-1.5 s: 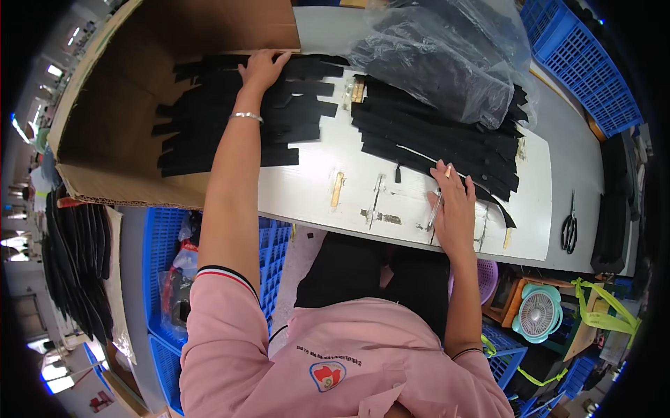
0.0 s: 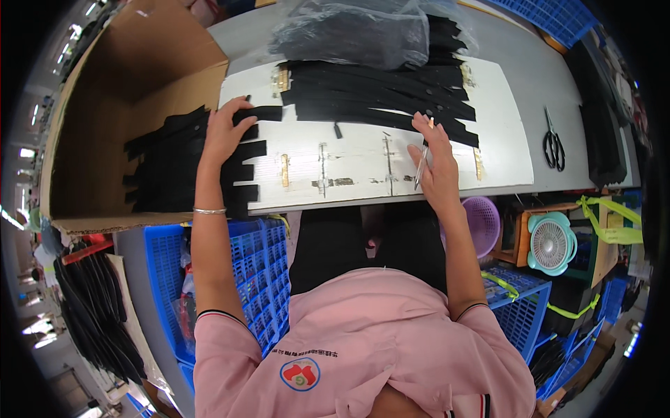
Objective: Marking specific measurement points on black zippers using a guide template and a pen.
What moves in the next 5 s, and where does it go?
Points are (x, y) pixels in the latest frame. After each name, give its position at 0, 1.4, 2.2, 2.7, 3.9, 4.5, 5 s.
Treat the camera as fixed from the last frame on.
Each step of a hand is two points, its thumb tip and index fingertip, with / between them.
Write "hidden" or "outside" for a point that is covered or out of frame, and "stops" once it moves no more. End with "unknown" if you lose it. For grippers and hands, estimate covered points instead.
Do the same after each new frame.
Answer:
marking pen: (422, 165) (467, 203) (357, 152) (358, 154) (422, 152) (417, 157) (486, 156)
black zipper: (215, 120) (386, 166) (381, 166) hidden (380, 166) stops
left hand: (253, 119)/(249, 107) (329, 197)/(315, 167) (338, 198)/(318, 168) unknown
right hand: (411, 149)/(414, 124) (461, 188)/(472, 169) (330, 157)/(332, 155) (331, 162)/(332, 165) (397, 147)/(396, 152) (393, 157)/(394, 162) (462, 146)/(455, 149)

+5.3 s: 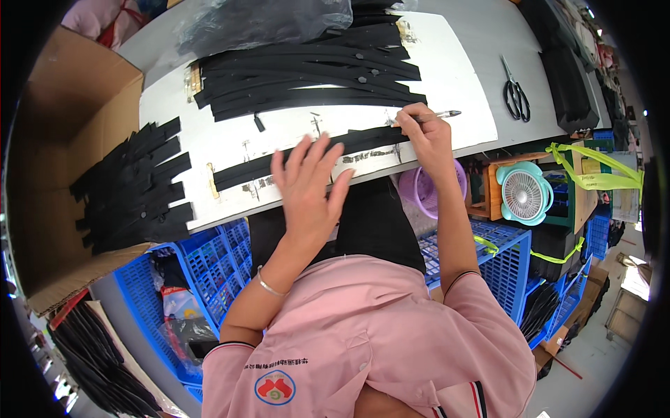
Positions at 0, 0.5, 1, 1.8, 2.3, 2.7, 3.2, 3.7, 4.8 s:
marking pen: (427, 117) (422, 120) (425, 119) (450, 123) (447, 121) (368, 181) (395, 166) (395, 172) (431, 121)
black zipper: (322, 149) (320, 152) (318, 152) (317, 110) (317, 110) (317, 110) (309, 98) hidden hidden
black zipper: hidden hidden hidden hidden (136, 181) (240, 151) (284, 138) (294, 137) (321, 148)
pile of black zippers: (308, 75) (308, 75) (308, 75) (308, 75) (308, 75) (308, 75) (308, 69) (307, 40) (309, 43)
left hand: (345, 173)/(340, 149) (384, 143)/(381, 134) (381, 148)/(378, 124) (204, 174)/(205, 139) (184, 157)/(179, 153) (340, 145)/(336, 138) (354, 92)/(351, 61) (344, 54)/(342, 28) (361, 183)/(358, 143)
right hand: (400, 114)/(398, 117) (395, 117)/(396, 118) (398, 128)/(398, 133) (418, 117)/(415, 119) (413, 114)/(410, 115) (352, 161)/(355, 139) (382, 155)/(388, 135) (378, 163)/(387, 141) (401, 119)/(397, 119)

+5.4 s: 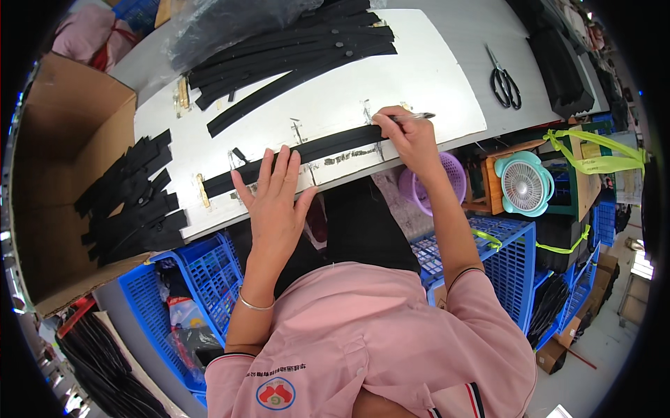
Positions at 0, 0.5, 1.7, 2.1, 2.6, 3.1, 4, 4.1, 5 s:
marking pen: (406, 117) (406, 120) (335, 131) (348, 125) (303, 136) (261, 141) (264, 158) (263, 158) (299, 180)
black zipper: (306, 152) (306, 150) (306, 153) (307, 153) (305, 152) (308, 151) (314, 149) (316, 149) (302, 93)
left hand: (312, 191)/(296, 155) (312, 189)/(297, 154) (318, 186)/(301, 156) (298, 197)/(263, 163) (268, 201)/(239, 177) unknown
right hand: (378, 118)/(378, 123) (379, 126)/(379, 133) (309, 145)/(312, 145) (319, 138)/(317, 145) (270, 147)/(272, 149) (243, 158)/(246, 155) (246, 181)/(250, 175) (246, 180)/(249, 175) (276, 175)/(263, 153)

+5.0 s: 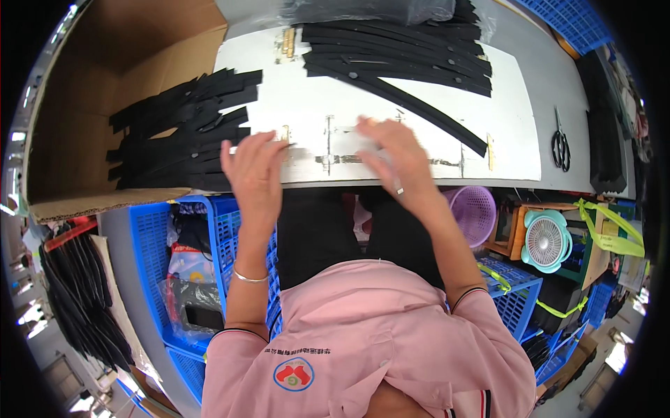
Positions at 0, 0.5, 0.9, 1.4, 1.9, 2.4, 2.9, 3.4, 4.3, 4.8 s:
marking pen: (387, 167) (459, 169) (456, 193) (475, 194) (471, 191) (471, 188) (468, 188) (472, 189) (481, 151) (484, 156)
black zipper: (204, 162) (322, 145) (368, 151) (389, 150) (395, 153) (400, 155) (407, 151) (391, 147) stops
left hand: (278, 152)/(280, 144) (421, 151)/(427, 125) (416, 172)/(429, 147) (445, 167)/(447, 146) (454, 160)/(455, 150) (463, 160)/(462, 146) (429, 159)/(429, 144) (442, 155)/(444, 149) stops
right hand: (364, 155)/(362, 129) (446, 144)/(457, 127) (442, 177)/(456, 159) (466, 176)/(475, 161) (468, 175)/(471, 160) (466, 174)/(469, 162) (466, 174)/(469, 163) (466, 175)/(470, 165) (459, 144)/(458, 140) (460, 151)/(456, 153)

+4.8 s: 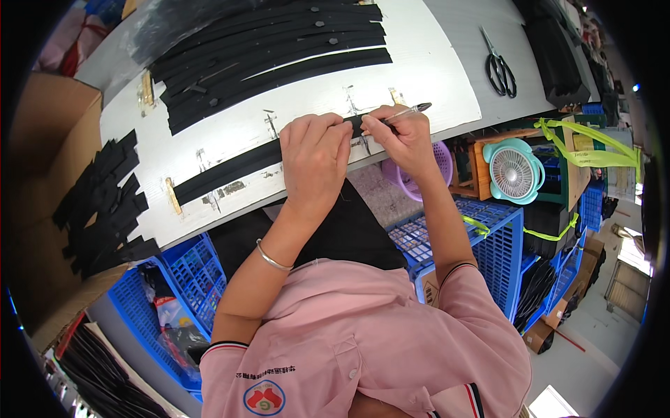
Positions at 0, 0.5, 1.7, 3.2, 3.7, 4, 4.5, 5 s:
marking pen: (398, 116) (415, 110) (237, 145) (338, 153) (341, 119) (324, 120) (330, 127) (330, 125)
black zipper: (277, 153) (281, 149) (275, 147) (284, 145) (286, 145) (288, 146) (289, 145) (291, 142)
left hand: (347, 137)/(346, 129) (302, 171)/(290, 146) (240, 199)/(210, 178) (239, 198)/(210, 176) (283, 153)/(280, 148) (283, 153)/(279, 149) (282, 154)/(280, 147) (282, 161)/(276, 146)
right hand: (366, 121)/(364, 124) (382, 113)/(375, 120) (213, 159)/(220, 156) (305, 140)/(297, 130) (293, 127)/(293, 122) (288, 131)/(292, 130) (292, 135)/(299, 133) (295, 142)/(301, 145)

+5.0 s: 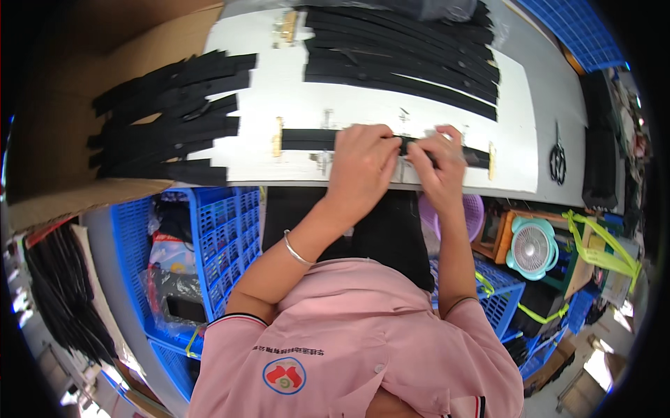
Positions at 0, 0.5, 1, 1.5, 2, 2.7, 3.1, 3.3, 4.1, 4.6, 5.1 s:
marking pen: (445, 148) (457, 162) (459, 175) (419, 191) (477, 201) (490, 167) (480, 163) (491, 168) (511, 176) (446, 142) (438, 144)
black zipper: (400, 145) (397, 101) stops
black zipper: hidden hidden (166, 121) (307, 146) (391, 151) (392, 151) (388, 152) (388, 153) (398, 151) (392, 151) (391, 151)
left hand: (392, 158)/(396, 143) (353, 127)/(358, 95) (209, 125)/(202, 110) (409, 161)/(417, 137) (417, 164)/(419, 146) (446, 164)/(450, 152) (446, 163)/(448, 151) (446, 163)/(448, 151) (344, 177)/(336, 142) (332, 180)/(315, 143) (329, 179)/(314, 145)
right hand: (411, 147)/(413, 152) (444, 137)/(447, 111) (451, 140)/(453, 125) (410, 175)/(423, 156) (468, 180)/(482, 162) (466, 152)/(464, 151) (460, 151)/(461, 148) (467, 153)/(464, 157) (487, 163)/(479, 164) (415, 134)/(411, 135) (408, 135)/(408, 140)

